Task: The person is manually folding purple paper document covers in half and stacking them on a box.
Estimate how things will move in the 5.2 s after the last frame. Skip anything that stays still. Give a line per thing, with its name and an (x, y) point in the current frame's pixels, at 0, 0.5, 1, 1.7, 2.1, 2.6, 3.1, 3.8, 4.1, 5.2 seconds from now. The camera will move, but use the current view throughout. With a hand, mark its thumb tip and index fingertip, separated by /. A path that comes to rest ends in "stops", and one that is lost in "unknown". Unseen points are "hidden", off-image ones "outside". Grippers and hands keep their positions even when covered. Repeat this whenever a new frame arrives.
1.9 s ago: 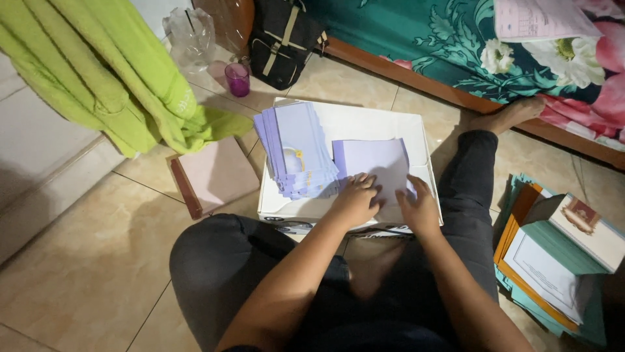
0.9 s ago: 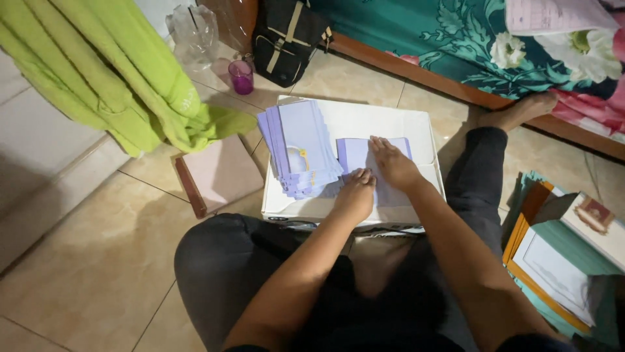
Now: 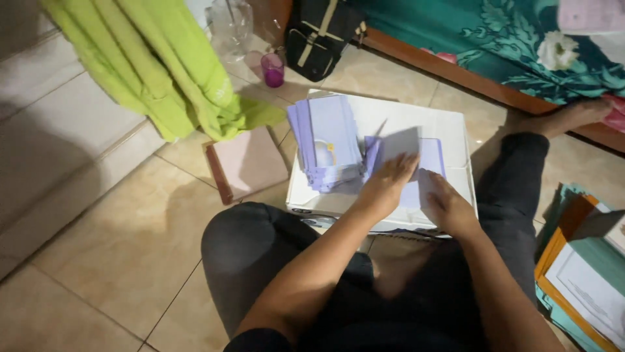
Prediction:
purple paper cover: (398, 156) (328, 130) (323, 136) (323, 136) (323, 136) (323, 136) (323, 136) hidden hidden hidden
purple paper cover: (430, 159) (430, 159) (430, 159) (389, 164) (382, 165) (387, 166) (368, 101) (330, 137) stops
left hand: (404, 176)/(419, 154) (369, 161)/(355, 144) (411, 198)/(413, 181) (395, 196)/(402, 174) (396, 193)/(400, 178) (418, 212)/(413, 196) (373, 142)/(390, 125) (408, 204)/(416, 191) (411, 206)/(417, 194) (414, 205)/(410, 196)
right hand: (429, 199)/(431, 175) (428, 200)/(429, 178) (438, 188)/(448, 179) (403, 199)/(406, 189) (412, 193)/(408, 171) (433, 196)/(432, 183) (435, 202)/(436, 185) (434, 198)/(448, 189) (441, 197)/(447, 186) (446, 190)/(451, 181)

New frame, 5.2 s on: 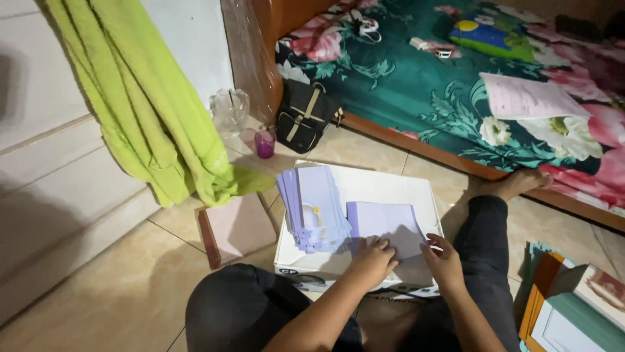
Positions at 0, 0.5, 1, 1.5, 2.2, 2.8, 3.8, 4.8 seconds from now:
purple paper cover: (385, 229) (382, 231) (374, 221) (364, 222) (369, 223) (329, 163) (310, 195) (310, 195)
purple paper cover: hidden hidden (409, 221) (409, 221) (409, 221) (409, 221) (383, 227) (362, 216)
left hand: (396, 262)/(391, 253) (394, 262)/(392, 260) (374, 231)/(365, 210) (380, 251)/(378, 238) (390, 261)/(399, 257) (346, 207)/(359, 192) (383, 266)/(379, 259) (378, 254)/(380, 229)
right hand: (423, 247)/(426, 237) (439, 235)/(419, 234) (387, 264)/(389, 256) (380, 225)/(378, 204) (424, 253)/(410, 241) (420, 253)/(413, 244) (411, 249)/(410, 235) (401, 261)/(388, 236)

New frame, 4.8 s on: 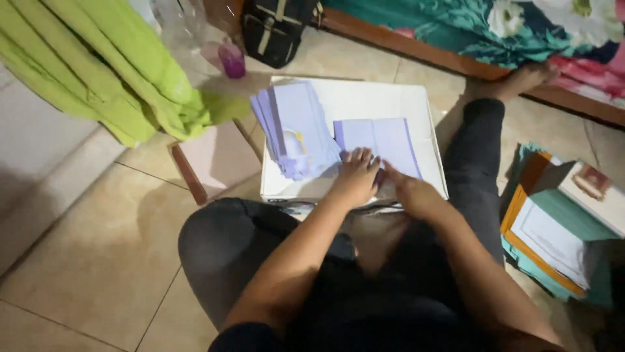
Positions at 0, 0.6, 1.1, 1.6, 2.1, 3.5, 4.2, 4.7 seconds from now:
purple paper cover: (359, 145) (374, 146) (302, 113) (294, 125) (294, 125) (294, 125) (294, 125) hidden
purple paper cover: (394, 145) (394, 145) (394, 145) (394, 145) (381, 155) (358, 152) (361, 153) (321, 95)
left hand: (375, 184)/(377, 158) (375, 173)/(386, 141) (312, 143)/(320, 126) (384, 191)/(384, 171) (390, 191)/(387, 173) (373, 184)/(370, 167) (387, 191)/(378, 171) (326, 134)/(336, 112)
right hand: (399, 189)/(386, 164) (411, 180)/(412, 158) (408, 178)/(410, 155) (403, 180)/(419, 169) (415, 175)/(420, 170) (385, 181)/(383, 173) (419, 187)/(410, 183) (420, 184)/(410, 177)

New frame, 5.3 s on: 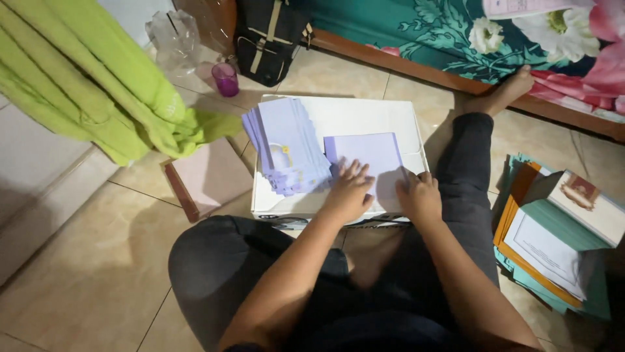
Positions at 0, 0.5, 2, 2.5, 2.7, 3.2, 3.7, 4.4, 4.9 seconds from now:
purple paper cover: (365, 162) (366, 165) (351, 163) (342, 130) (281, 122) (281, 141) stops
purple paper cover: hidden hidden (375, 163) (375, 163) (375, 163) (375, 163) (365, 165) (354, 166) (348, 164)
left hand: (372, 195)/(373, 177) (375, 200)/(374, 184) (378, 200)/(378, 188) (341, 146)/(351, 129) (305, 158)/(307, 134) (375, 195)/(372, 176) (373, 199)/(373, 188) (370, 173)/(360, 162) (365, 194)/(365, 180)
right hand: (400, 186)/(408, 176) (404, 179)/(405, 162) (398, 194)/(406, 154) (405, 189)/(402, 162) (403, 191)/(396, 169) (395, 189)/(414, 176) (398, 184)/(407, 167) (404, 171)/(380, 173) (368, 167)/(363, 147)

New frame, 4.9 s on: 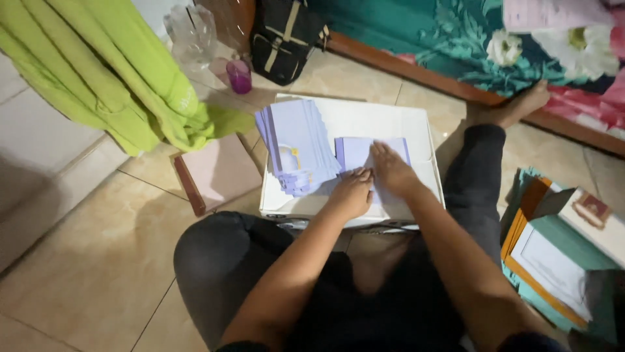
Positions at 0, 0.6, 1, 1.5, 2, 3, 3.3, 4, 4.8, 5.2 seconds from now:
purple paper cover: (357, 163) (361, 163) (359, 160) (359, 136) (292, 135) (292, 135) (292, 135) (292, 135) hidden hidden
purple paper cover: (399, 150) (399, 150) (399, 150) (399, 150) (399, 150) (373, 162) (352, 159) (362, 159) (325, 104) (292, 137)
left hand: (371, 194)/(371, 181) (386, 208)/(381, 190) (388, 203)/(387, 190) (363, 149)/(376, 132) (350, 170)/(346, 151) (381, 195)/(382, 182) (365, 183)/(372, 151) (371, 192)/(373, 175) (333, 140)/(345, 122) (353, 167)/(346, 153)
right hand: (375, 167)/(371, 147) (404, 192)/(412, 163) (403, 187)/(400, 172) (404, 193)/(403, 175) (405, 188)/(408, 178) (402, 185)/(407, 170) (374, 202)/(373, 186) (397, 219)/(387, 205) (412, 196)/(411, 181) (390, 196)/(420, 181)

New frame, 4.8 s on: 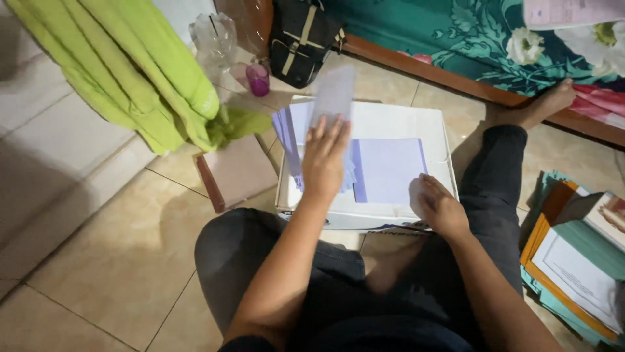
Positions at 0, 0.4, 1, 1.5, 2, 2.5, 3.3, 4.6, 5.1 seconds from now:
purple paper cover: (331, 106) (301, 139) stops
purple paper cover: (391, 170) (391, 170) (391, 170) (383, 166) (382, 170) (385, 169) (381, 167) (365, 165) (367, 167)
left hand: (340, 142)/(351, 123) (361, 169)/(353, 155) (383, 198)/(385, 183) (387, 201)/(387, 184) (385, 194)/(383, 187) (386, 197)/(379, 192) (389, 190)/(382, 183) (379, 199)/(374, 183) (394, 205)/(392, 192)
right hand: (420, 198)/(420, 183) (398, 198)/(429, 183) (406, 192)/(427, 181) (428, 181)/(432, 172) (419, 185)/(422, 170) (418, 187)/(414, 181) (419, 190)/(432, 178) (382, 185)/(380, 160) (416, 215)/(414, 175)

